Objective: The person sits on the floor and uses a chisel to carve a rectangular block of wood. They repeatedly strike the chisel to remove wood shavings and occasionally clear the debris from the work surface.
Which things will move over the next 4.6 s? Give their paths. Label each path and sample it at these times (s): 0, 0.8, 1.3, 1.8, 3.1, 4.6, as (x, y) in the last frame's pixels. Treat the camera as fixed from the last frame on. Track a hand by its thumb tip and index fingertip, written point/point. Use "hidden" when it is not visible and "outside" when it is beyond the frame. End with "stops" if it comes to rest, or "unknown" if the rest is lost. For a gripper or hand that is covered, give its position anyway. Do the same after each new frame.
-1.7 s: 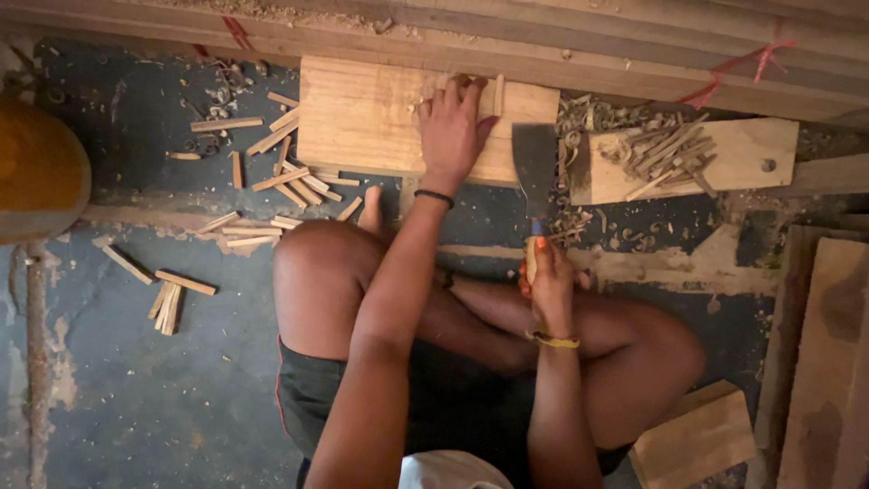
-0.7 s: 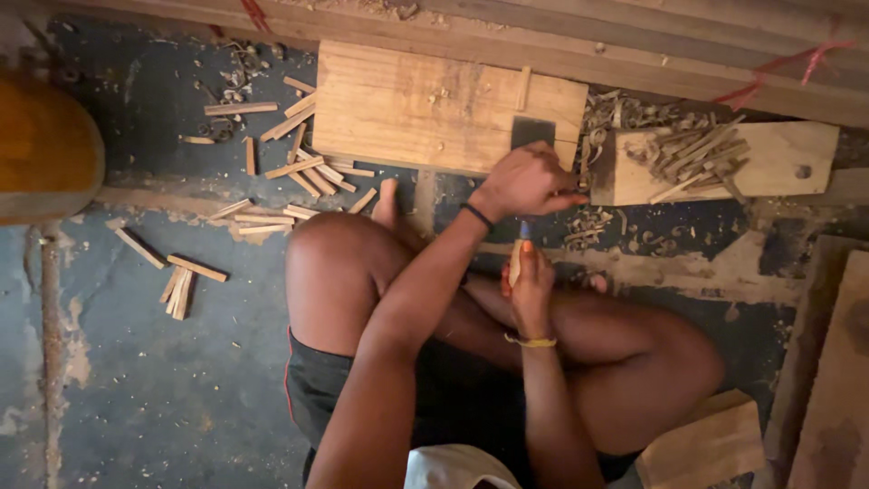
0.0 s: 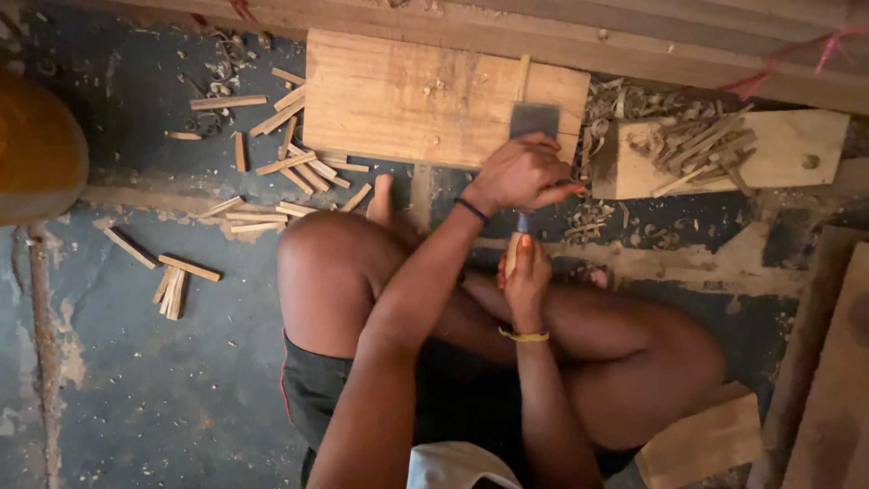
wide chisel with wooden handle: (527, 193) (528, 195) (527, 194) (528, 196) (538, 188) (596, 192)
left hand: (577, 194)/(557, 183) (577, 194)/(557, 180) (576, 193)/(558, 177) (579, 182)/(562, 172) (585, 154)/(581, 148) (528, 132)/(522, 78)
right hand: (530, 236)/(511, 254) (531, 238)/(511, 253) (530, 238)/(511, 254) (535, 237)/(514, 256) (536, 221)/(522, 241) (595, 227)/(568, 240)

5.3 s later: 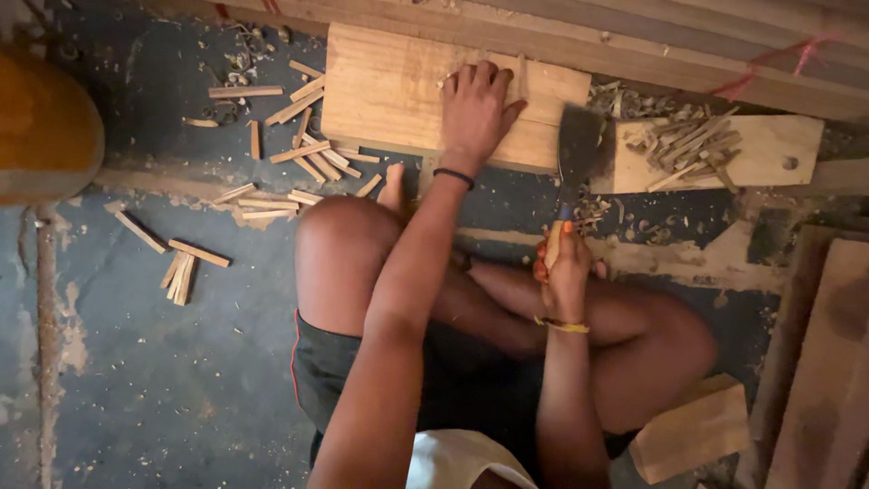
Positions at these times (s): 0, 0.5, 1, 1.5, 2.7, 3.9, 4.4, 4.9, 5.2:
wide chisel with wooden handle: (570, 187) (562, 187) (542, 190) (538, 187) (537, 189) (523, 163) (528, 129) (543, 149) (549, 167)
left hand: (523, 105)/(509, 75) (523, 109)/(514, 66) (596, 186)/(585, 168) (597, 181)/(576, 172) (594, 172)/(561, 167) (573, 138)/(567, 137) (574, 96)/(567, 95) (590, 162)/(577, 155) (597, 177)/(584, 170)
right hand: (571, 223)/(550, 235) (565, 223)/(546, 238) (551, 228)/(536, 247) (546, 223)/(529, 239) (546, 227)/(529, 241) (524, 201)/(511, 218) (521, 158)/(502, 184) (555, 183)/(529, 200) (556, 203)/(536, 222)

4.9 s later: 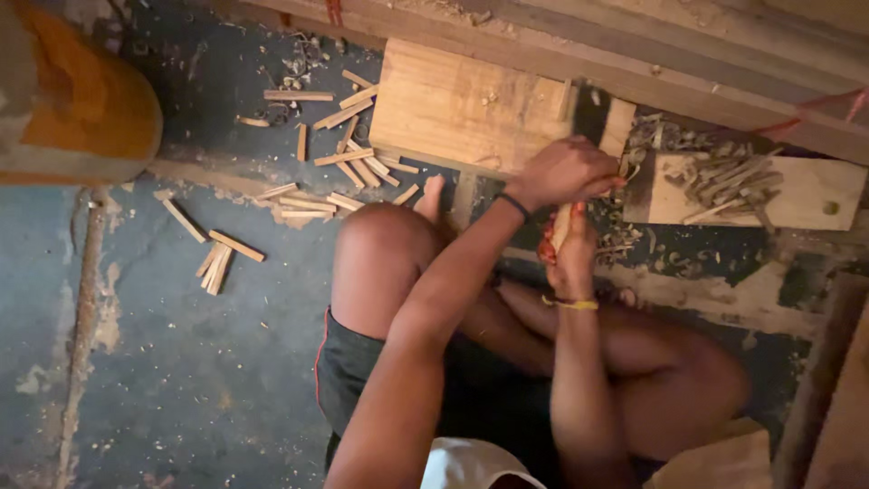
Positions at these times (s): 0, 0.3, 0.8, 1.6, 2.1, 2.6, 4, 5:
wide chisel with wooden handle: (576, 168) (581, 187) (553, 188) (554, 173) (566, 155) (617, 212) (582, 213) (570, 205)
left hand: (625, 185)/(611, 178) (630, 201)/(616, 193) (607, 179)/(587, 175) (606, 162)/(588, 158) (611, 152)/(599, 145) (551, 134)/(551, 95) (613, 177)/(619, 127) (621, 201)/(598, 198)
right hand: (585, 203)/(555, 218) (584, 223)/(561, 240) (556, 221)/(535, 247) (553, 205)/(536, 227) (570, 185)/(544, 205) (605, 238)/(586, 249) (587, 250)/(563, 256) (584, 244)/(560, 253)

